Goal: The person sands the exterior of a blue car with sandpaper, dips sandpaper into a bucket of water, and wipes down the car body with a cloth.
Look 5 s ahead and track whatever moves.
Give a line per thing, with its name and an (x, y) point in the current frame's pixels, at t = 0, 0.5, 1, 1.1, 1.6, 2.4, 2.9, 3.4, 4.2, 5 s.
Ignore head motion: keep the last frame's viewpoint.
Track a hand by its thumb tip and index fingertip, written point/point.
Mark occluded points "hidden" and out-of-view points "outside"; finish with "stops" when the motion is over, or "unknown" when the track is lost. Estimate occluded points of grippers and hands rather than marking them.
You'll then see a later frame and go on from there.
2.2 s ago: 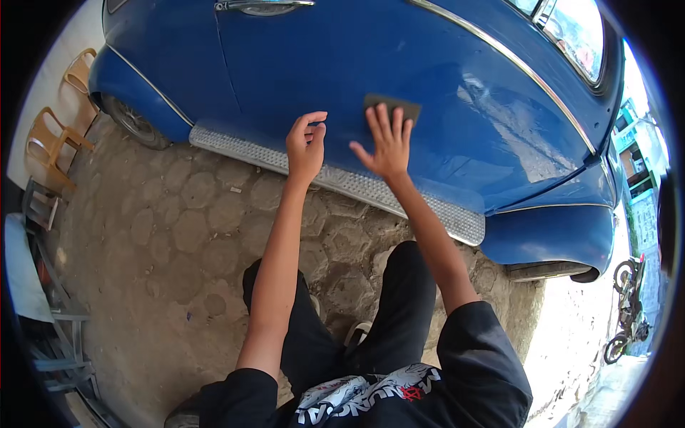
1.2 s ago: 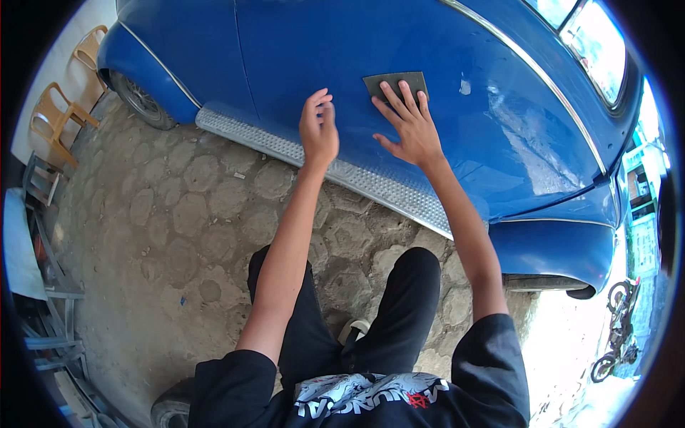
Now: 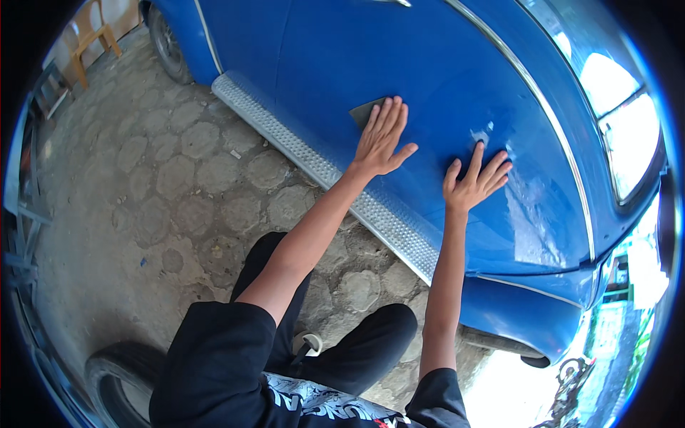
dark gray sandpaper piece: (371, 114) (340, 124) (372, 147) (378, 152) (408, 176) (367, 143) (402, 170) (446, 200) (409, 213) (453, 217)
left hand: (413, 146)/(397, 102) (368, 131)/(335, 105) (333, 112)/(311, 115) (333, 111)/(311, 115) (438, 203)/(425, 167) (382, 182)/(394, 148) (366, 135)/(367, 103) (381, 144)/(378, 107) (384, 138)/(376, 101) (383, 139)/(378, 103)

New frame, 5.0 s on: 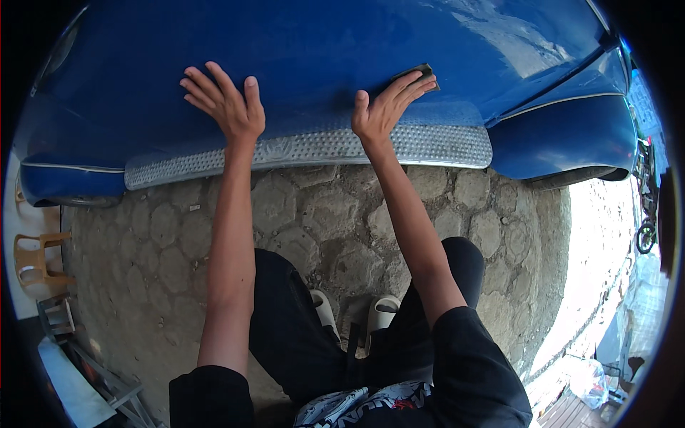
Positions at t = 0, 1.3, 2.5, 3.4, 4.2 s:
dark gray sandpaper piece: (414, 81) (343, 112) (321, 111) (365, 61) (411, 83)
left hand: (253, 81)/(207, 63) (251, 87)/(209, 62) (216, 95)/(177, 71) (243, 86)/(213, 53) (250, 75)/(216, 54)
right hand: (355, 94)/(413, 74) (305, 143)/(322, 106) (296, 140)/(298, 109) (308, 94)/(346, 50) (380, 104)/(402, 71)

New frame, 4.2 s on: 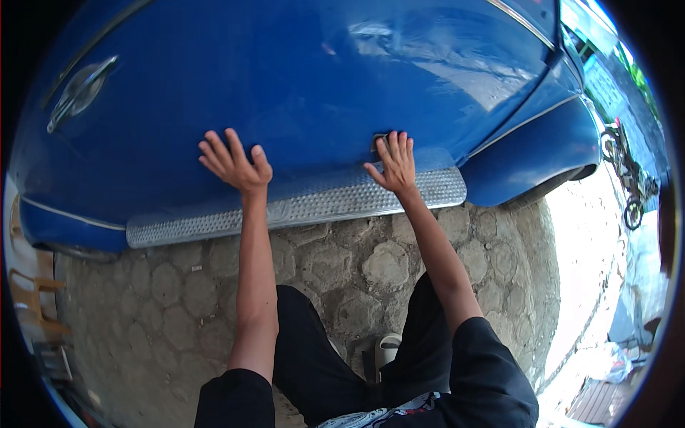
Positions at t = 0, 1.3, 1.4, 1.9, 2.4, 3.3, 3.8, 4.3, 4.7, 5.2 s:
dark gray sandpaper piece: (387, 142) (461, 134) (462, 136) (493, 142) (479, 118) (494, 116) (447, 137) (474, 115) hidden hidden
left hand: (255, 147)/(225, 127) (467, 53)/(484, 33) (464, 52)/(477, 36) (471, 62)/(494, 39) (466, 59)/(489, 38) (471, 58)/(496, 42) unknown
right hand: (363, 164)/(379, 133) (461, 138)/(470, 133) (468, 145)/(471, 138) (494, 131)/(506, 134) (488, 134)/(494, 126) (482, 104)/(499, 112) (428, 129)/(451, 130) (466, 117)/(480, 117) (469, 146)/(461, 151) (450, 152)/(450, 157)

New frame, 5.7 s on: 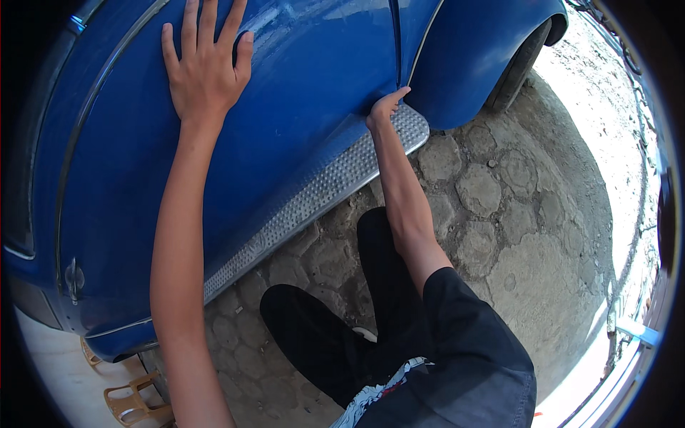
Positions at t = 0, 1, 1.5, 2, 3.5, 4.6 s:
dark gray sandpaper piece: hidden (370, 73) outside outside outside outside
left hand: (239, 35)/outside (256, 28)/outside (251, 36)/outside (255, 37)/outside (113, 79)/(87, 62) (91, 107)/(68, 82)
right hand: (407, 86)/(396, 104) (334, 84)/(368, 50) outside (343, 11)/outside outside (133, 13)/outside

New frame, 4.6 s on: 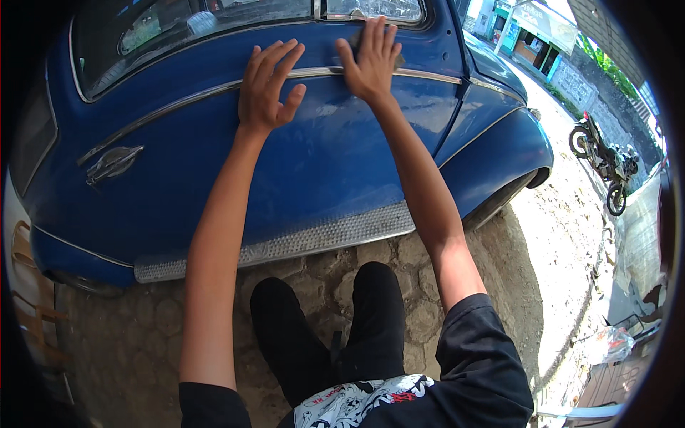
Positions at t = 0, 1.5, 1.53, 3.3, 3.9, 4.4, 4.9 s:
dark gray sandpaper piece: (377, 51) (112, 93) (119, 91) (287, 61) (410, 127) (615, 328) hidden
left hand: (302, 81)/(301, 46) (95, 156)/(74, 159) (95, 156)/(75, 158) (237, 87)/(243, 72) (326, 166)/(326, 152) (622, 331)/(619, 307) unknown
right hand: (341, 46)/(375, 20) (107, 158)/(89, 121) (112, 159)/(93, 122) (314, 84)/(302, 76) (427, 134)/(426, 129) (618, 354)/(600, 345) unknown

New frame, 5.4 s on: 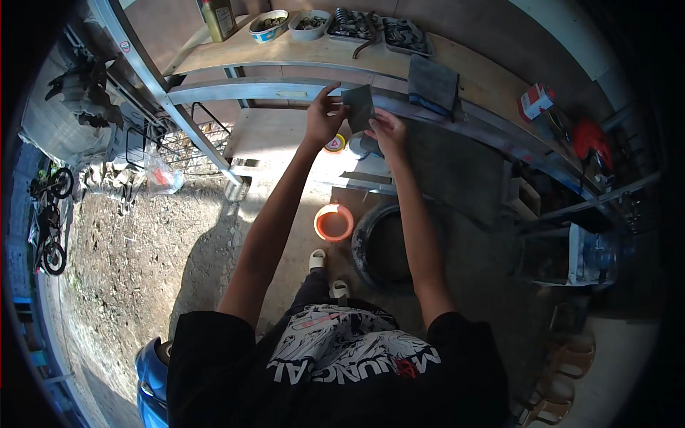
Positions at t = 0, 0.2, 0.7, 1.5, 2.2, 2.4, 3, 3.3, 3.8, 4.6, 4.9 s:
dark gray sandpaper piece: (358, 108) (359, 114) (372, 139) (339, 191) (335, 230) (336, 232) (337, 230) (356, 215) (396, 152) (454, 104) hidden
folded gray and blue cloth: (433, 86) (433, 86) (433, 86) (433, 86) (433, 86) (433, 86) (433, 86) (433, 86) (433, 86) (440, 124) (431, 291)
left hand: (347, 109)/(339, 86) (349, 110)/(350, 98) (352, 143)/(363, 142) (333, 194)/(335, 189) (330, 231)/(331, 228) (330, 232)/(330, 231) (334, 232)/(337, 229) (354, 215)/(359, 208) (393, 132)/(396, 125) (418, 139)/(413, 120) (419, 273)/(434, 261)
right hand: (371, 121)/(372, 111) (371, 121)/(374, 113) (379, 135)/(383, 130) (343, 196)/(347, 193) (338, 232)/(337, 228) (340, 233)/(339, 231) (339, 230)/(337, 230) (355, 216)/(356, 210) (405, 150)/(406, 145) (444, 147)/(463, 146) (423, 294)/(438, 301)

